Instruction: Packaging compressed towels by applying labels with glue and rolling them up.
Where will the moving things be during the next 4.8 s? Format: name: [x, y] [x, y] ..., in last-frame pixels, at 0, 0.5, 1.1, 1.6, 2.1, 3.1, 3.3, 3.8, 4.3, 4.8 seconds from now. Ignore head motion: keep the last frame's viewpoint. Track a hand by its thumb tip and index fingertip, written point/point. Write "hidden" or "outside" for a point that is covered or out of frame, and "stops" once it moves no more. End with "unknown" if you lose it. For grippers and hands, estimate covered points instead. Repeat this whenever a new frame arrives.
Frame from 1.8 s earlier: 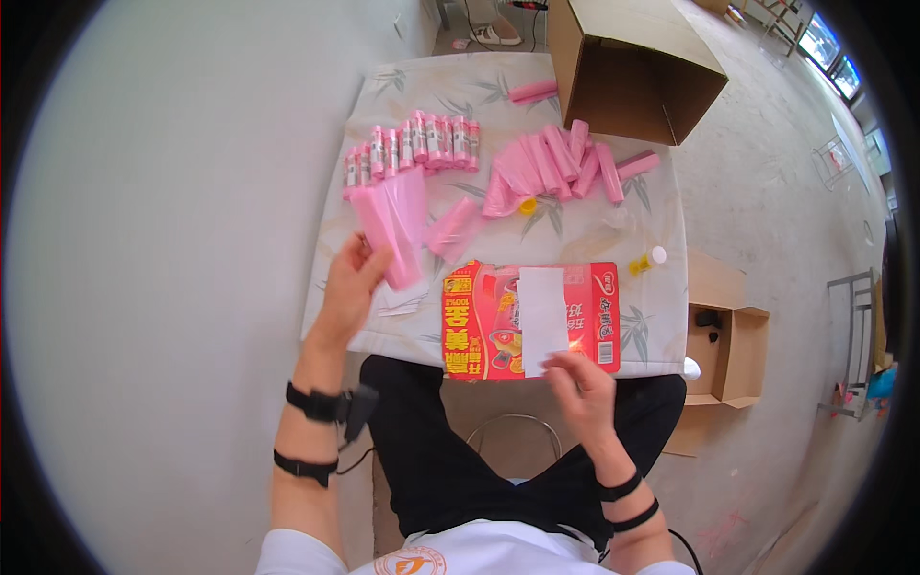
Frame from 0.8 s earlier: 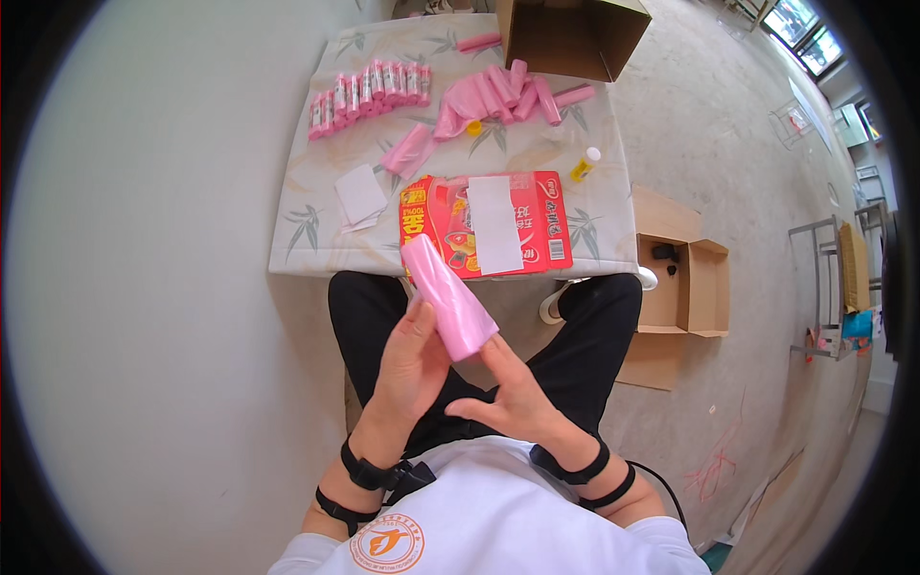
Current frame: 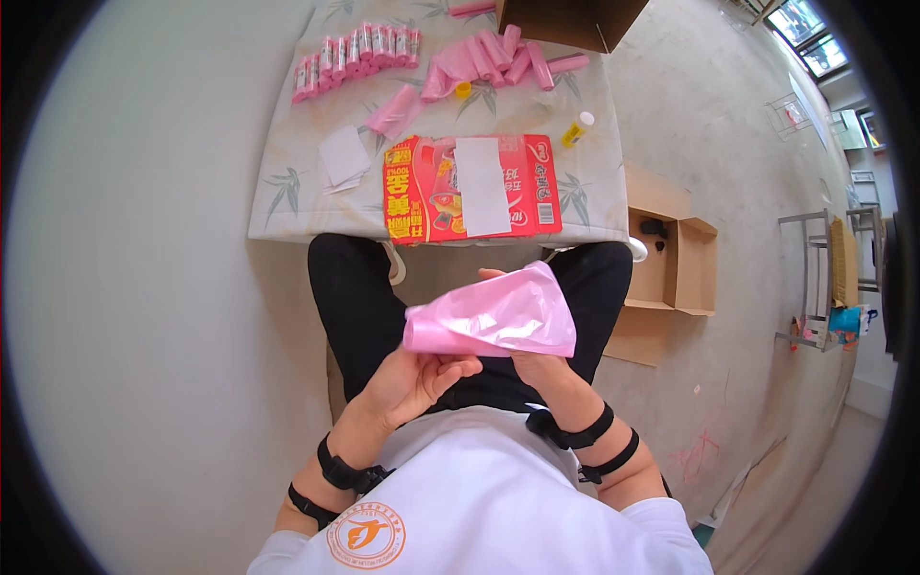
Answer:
pink plastic roll: [482, 319] [457, 322] [432, 345] [433, 339] [444, 314] [439, 309] [444, 304] [436, 302] [460, 295] [475, 267]
left hand: [422, 322]/[466, 330] [438, 325]/[442, 323] [412, 364]/[413, 348] [414, 368]/[401, 336] [449, 308]/[447, 300] [459, 317]/[459, 303] [453, 302]/[453, 292] [449, 304]/[458, 300] [446, 298]/[455, 292] [465, 268]/[471, 257]
right hand: [501, 332]/[496, 275] [555, 274]/[540, 259] [532, 270]/[533, 279] [521, 311]/[541, 304] [470, 317]/[467, 309] [476, 336]/[478, 313] [481, 340]/[480, 313] [480, 330]/[485, 305] [523, 269]/[510, 254] [531, 288]/[541, 237]

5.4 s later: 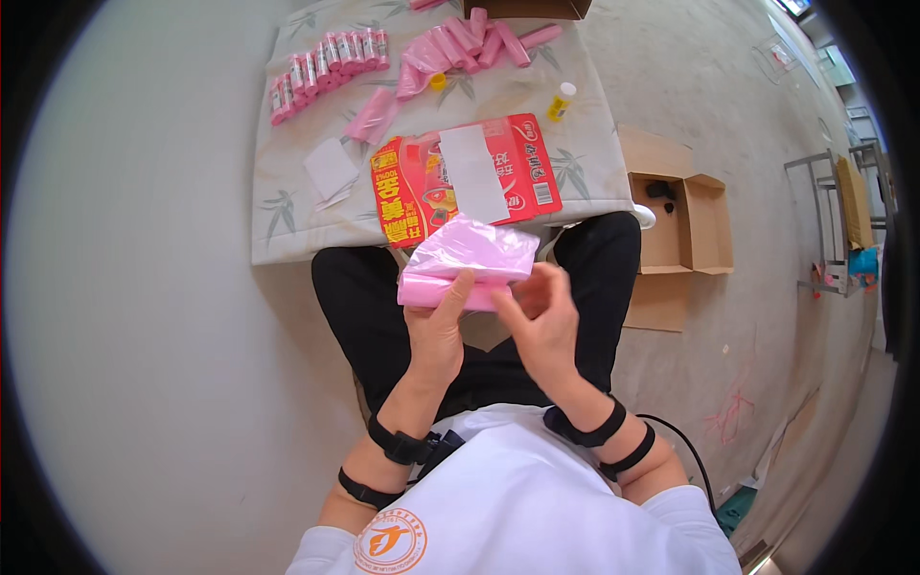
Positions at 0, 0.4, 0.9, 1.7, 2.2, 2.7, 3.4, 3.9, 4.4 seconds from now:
pink plastic roll: [460, 280] [458, 273] [466, 306] [477, 278] [468, 284] [472, 288] [480, 287] [496, 296] [492, 304]
left hand: [465, 272]/[455, 256] [475, 286]/[478, 272] [464, 311]/[467, 294] [480, 283]/[477, 266] [478, 289]/[484, 276] [467, 283]/[477, 276] [462, 293]/[464, 292] [479, 307]/[473, 296] [480, 309]/[471, 300]
right hand: [499, 293]/[513, 281] [489, 309]/[493, 282] [523, 269]/[487, 280] [516, 280]/[493, 268] [492, 310]/[482, 278] [492, 325]/[488, 275] [507, 296]/[503, 281] [524, 292]/[525, 284] [520, 300]/[519, 294]

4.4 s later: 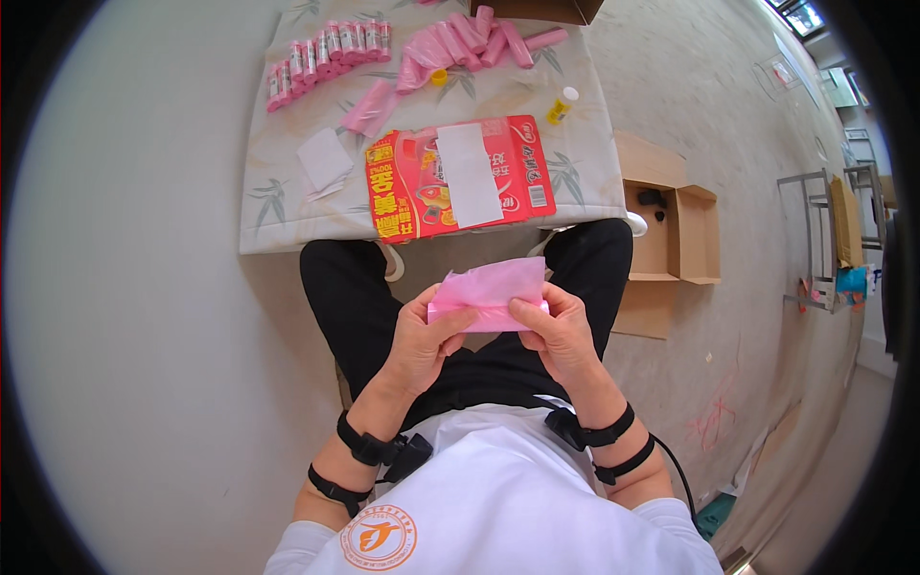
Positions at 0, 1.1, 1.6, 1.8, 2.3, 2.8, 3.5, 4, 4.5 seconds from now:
pink plastic roll: [487, 305] [480, 310] [484, 315] [476, 322] [481, 323] [474, 324] [473, 252] [485, 200] [485, 198]
left hand: [475, 310]/[466, 300] [462, 309]/[459, 297] [461, 311]/[460, 301] [457, 324]/[455, 315] [458, 320]/[459, 312] [456, 313]/[454, 306] [462, 264]/[457, 240] [470, 209]/[468, 197] [466, 207]/[470, 199]
right hand: [516, 302]/[515, 296] [530, 299]/[516, 300] [498, 350]/[502, 309] [493, 339]/[493, 312] [511, 321]/[510, 315] [501, 337]/[506, 313] [509, 258]/[505, 234] [509, 205]/[504, 189] [508, 206]/[505, 186]

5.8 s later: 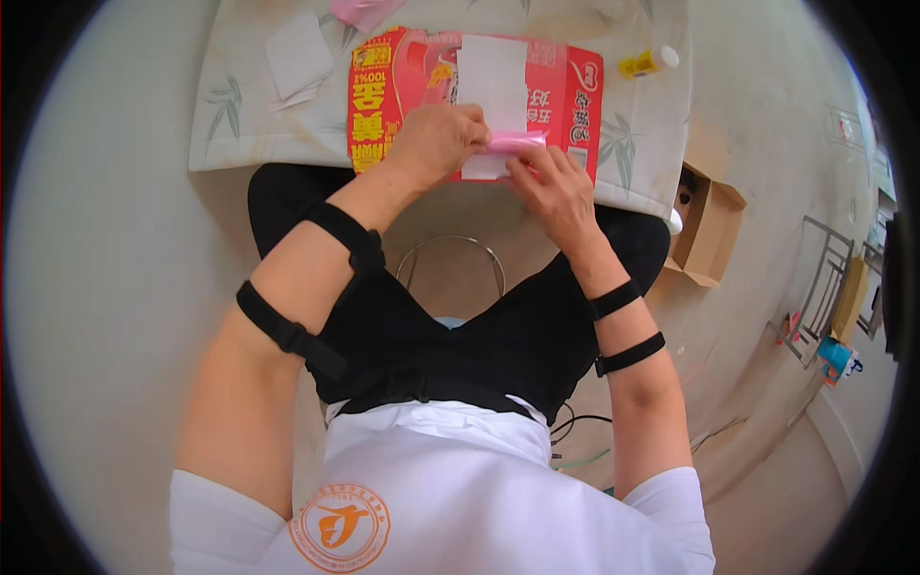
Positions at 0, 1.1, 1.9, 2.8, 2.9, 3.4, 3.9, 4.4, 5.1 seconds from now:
pink plastic roll: [503, 142] [505, 145] [507, 145] [506, 148] [506, 148] [509, 144] [494, 142] [490, 142] [476, 131]
right hand: [521, 179]/[518, 159] [491, 186]/[501, 173] [530, 178]/[549, 165] [524, 160]/[532, 163] [524, 157]/[533, 157] [531, 148]/[546, 115] [514, 132]/[519, 131] [505, 164]/[506, 133] [503, 155]/[502, 124]

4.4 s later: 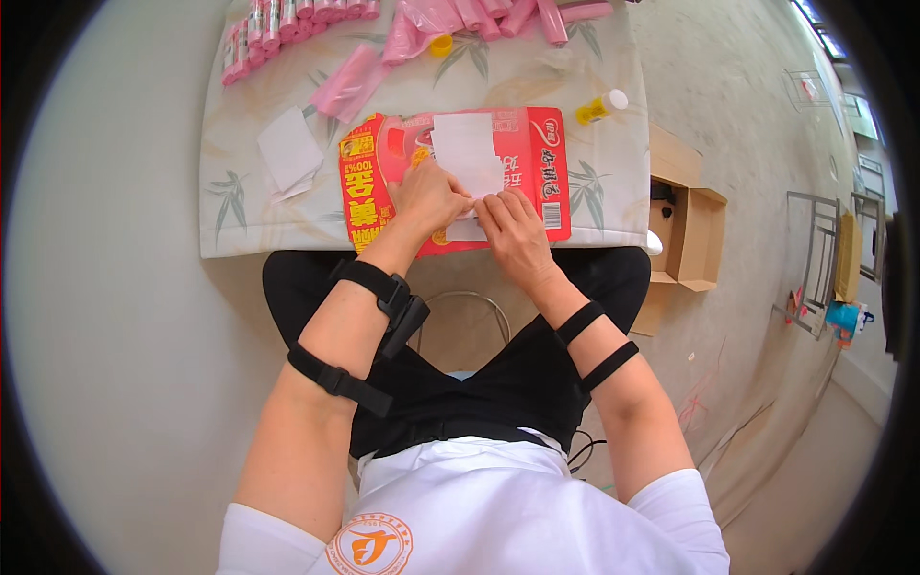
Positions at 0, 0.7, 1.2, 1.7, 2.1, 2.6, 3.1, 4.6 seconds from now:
pink plastic roll: [471, 210] [458, 202] [451, 205] [412, 316] [442, 462] [470, 529] [461, 537] [495, 527]
paper label with white back: [467, 170] [464, 177] [463, 185] [419, 290] [451, 460] [463, 572] outside outside
left hand: [469, 208]/[459, 206] [468, 207]/[473, 200] [456, 194]/[460, 185] [397, 290]/[394, 265] [412, 450]/[373, 399] [451, 546]/[460, 514] [446, 546]/[449, 532] [481, 553]/[454, 540]
right hand: [488, 229]/[484, 200] [485, 219]/[479, 192] [479, 237]/[480, 202] [458, 357]/[452, 335] [500, 515]/[508, 365] [517, 519]/[516, 512] [505, 536]/[502, 538] [512, 512]/[537, 504]

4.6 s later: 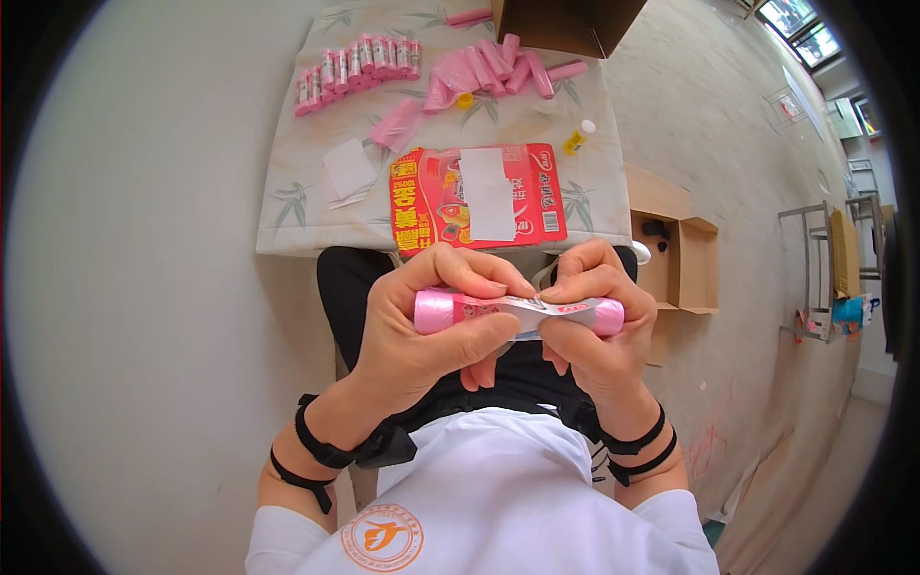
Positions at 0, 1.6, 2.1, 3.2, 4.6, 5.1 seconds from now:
pink plastic roll: [517, 313] [496, 369] [500, 375] [486, 370] [472, 356] [458, 380]
paper label with white back: [523, 313] [504, 370] [510, 379] [506, 373] [496, 357] [482, 382]
left hand: [509, 325]/[487, 298] [503, 384]/[476, 347] [501, 384]/[484, 357] [500, 378]/[487, 351] [463, 369]/[455, 349] [434, 380]/[406, 372]
right hand: [531, 332]/[547, 301] [510, 395]/[527, 345] [532, 396]/[537, 353] [561, 364]/[558, 354] [531, 407]/[563, 310] [481, 439]/[485, 326]

